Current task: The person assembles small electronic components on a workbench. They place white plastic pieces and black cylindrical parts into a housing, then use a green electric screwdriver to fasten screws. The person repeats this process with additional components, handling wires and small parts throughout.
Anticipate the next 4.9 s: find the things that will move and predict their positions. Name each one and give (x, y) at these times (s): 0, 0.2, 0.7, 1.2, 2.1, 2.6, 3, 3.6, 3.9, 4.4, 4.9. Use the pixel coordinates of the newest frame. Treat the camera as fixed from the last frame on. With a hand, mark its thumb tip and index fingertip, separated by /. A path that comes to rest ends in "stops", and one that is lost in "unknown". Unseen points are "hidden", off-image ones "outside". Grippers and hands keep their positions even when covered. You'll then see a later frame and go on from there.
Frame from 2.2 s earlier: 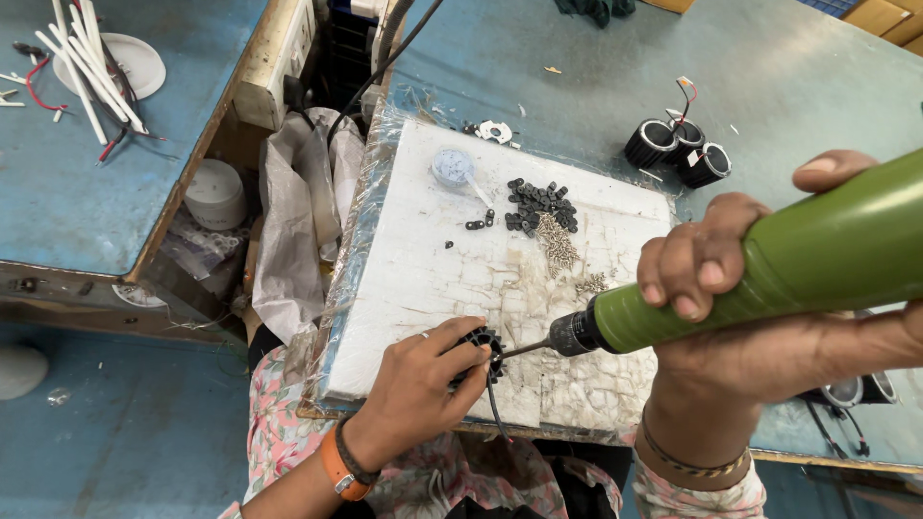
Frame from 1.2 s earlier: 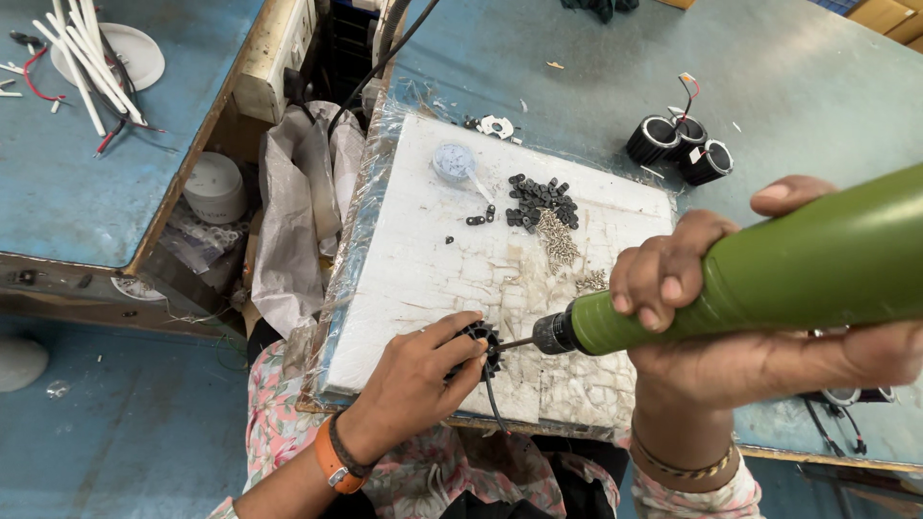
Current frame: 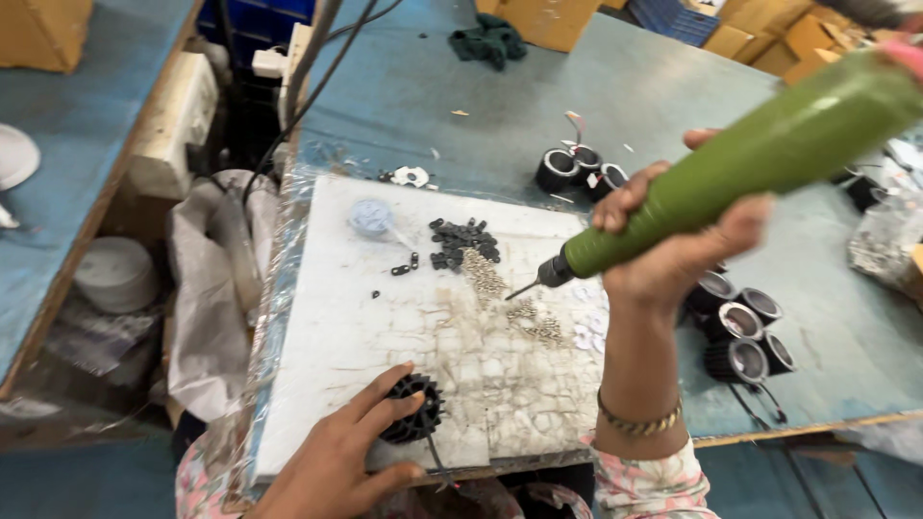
green electric screwdriver: (728, 170) (699, 170) (654, 186) (717, 179) (696, 261) (687, 288) (682, 299) (679, 324) (670, 309) (660, 307) (695, 300)
black finned lamp housing: (411, 408) (428, 401) (463, 409) stops
left hand: (407, 455)/(414, 402) (436, 445)/(433, 402) (465, 450)/(459, 411) (460, 417)/(456, 379) (464, 389)/(451, 385) (478, 412)/(457, 395) (478, 454)/(468, 397) (469, 429)/(460, 387) stops
right hand: (771, 206)/(678, 158) (736, 183)/(675, 143) (683, 206)/(624, 164) (757, 219)/(662, 165) (829, 300)/(678, 232) (835, 319)/(682, 246) (821, 341)/(669, 269) (825, 385)/(655, 289) (799, 353)/(638, 281) (798, 345)/(626, 280) (844, 334)/(678, 266)

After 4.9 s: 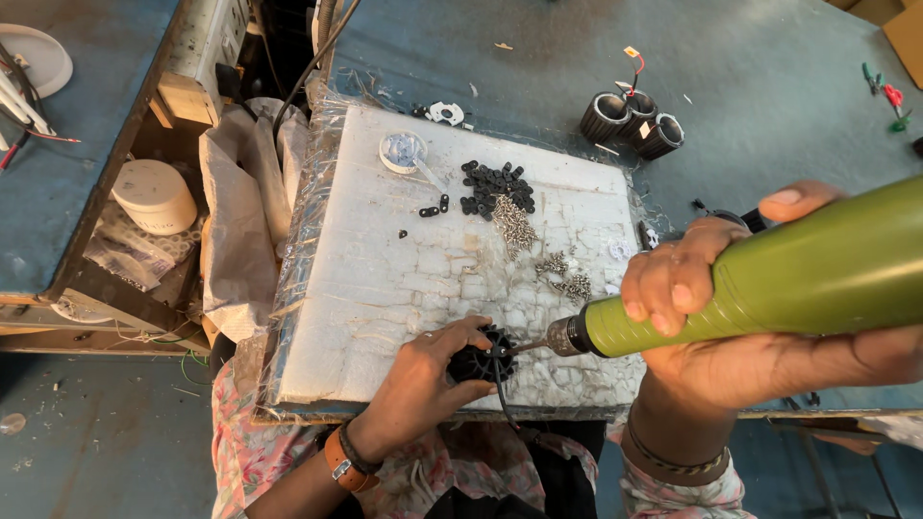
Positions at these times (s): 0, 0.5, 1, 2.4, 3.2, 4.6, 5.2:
green electric screwdriver: (772, 280) (767, 274) (754, 273) (798, 226) (813, 89) hidden (704, 24)
black finned lamp housing: (482, 359) (481, 359) (484, 360) (479, 356) (470, 358) hidden (813, 261)
black finned lamp housing: (659, 137) (659, 137) (659, 137) (659, 137) (659, 137) (659, 137) (723, 176)
left hand: (487, 391)/(481, 346) (488, 391)/(482, 342) (489, 391)/(480, 348) (487, 394)/(479, 334) (441, 330)/(477, 347) (460, 440)/(463, 358) (421, 382)/(426, 346)
right hand: outside/(758, 239) outside/(752, 235) outside/(748, 244) outside/(811, 149) (717, 202)/(795, 155) (754, 171)/(767, 151) (771, 138)/(769, 140)

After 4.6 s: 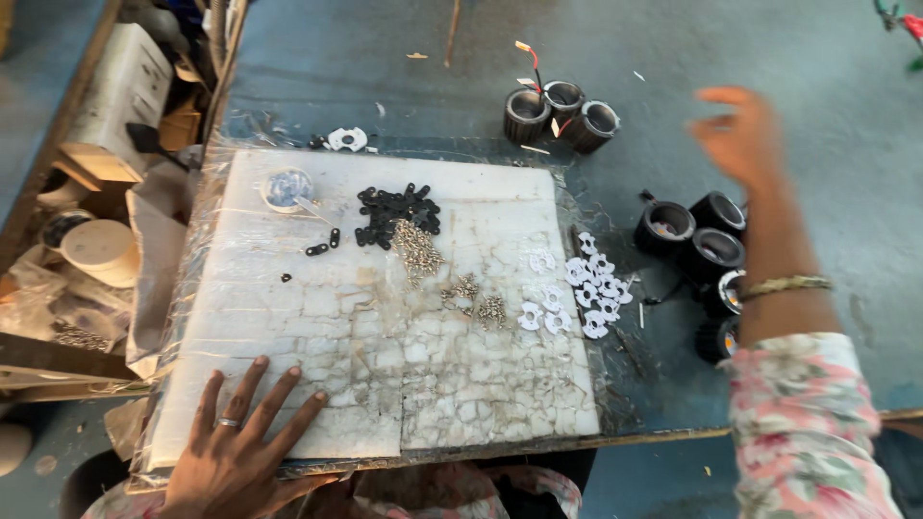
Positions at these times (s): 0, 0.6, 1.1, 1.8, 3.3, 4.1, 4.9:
black finned lamp housing: (591, 127) (627, 151) (360, 365) (334, 424) (352, 385) (344, 390) (341, 380)
left hand: (326, 481)/(320, 396) (324, 413)/(325, 376) (300, 456)/(262, 365) (343, 477)/(299, 381) (343, 431)/(322, 360) (313, 426)/(317, 403) (311, 406)/(304, 394)
right hand: (693, 132)/(707, 107) (656, 102)/(659, 103) (371, 337)/(381, 326) (314, 434)/(321, 408) (353, 407)/(367, 373) (338, 420)/(342, 396) (536, 253)/(553, 245)

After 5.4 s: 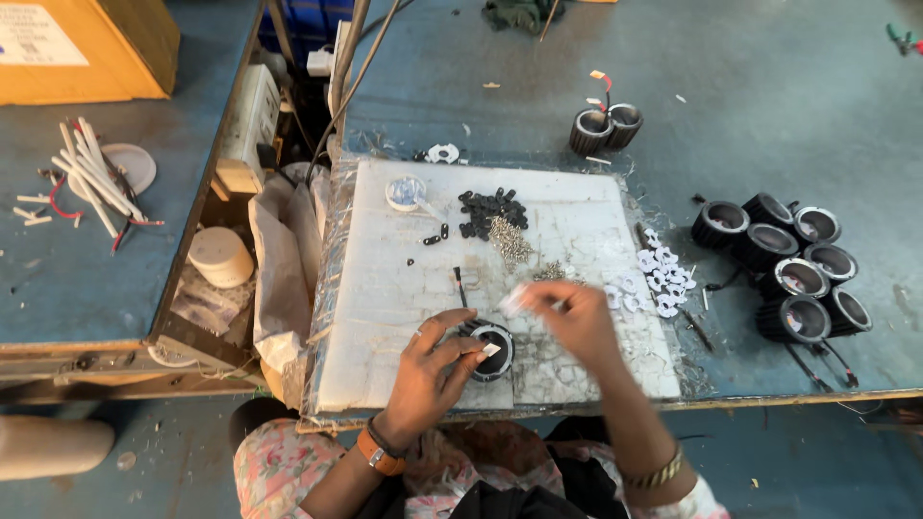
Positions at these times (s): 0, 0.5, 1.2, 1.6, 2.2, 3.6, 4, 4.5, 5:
black finned lamp housing: (487, 352) (490, 357) (492, 357) (491, 356) (495, 360) (428, 335) stops
white plastic LED holder: (512, 300) (493, 338) (497, 343) (498, 341) (506, 352) (437, 287) (458, 275) (456, 281) (455, 273)
white paste applicator stick: (431, 211) (431, 211) (431, 211) (431, 211) (431, 211) (416, 202) (407, 193) stops
left hand: (481, 356)/(478, 345) (482, 354)/(477, 345) (488, 349)/(489, 341) (490, 343)/(486, 347) (490, 358)/(506, 335) (431, 290)/(434, 294) (449, 277)/(449, 281) stops
right hand: (536, 298)/(532, 290) (497, 338)/(495, 326) (502, 335)/(495, 328) (502, 347)/(496, 326) (516, 352)/(506, 342) (419, 211)/(428, 202) (420, 188)/(418, 185) (413, 185)/(411, 183) (421, 186)/(416, 184)

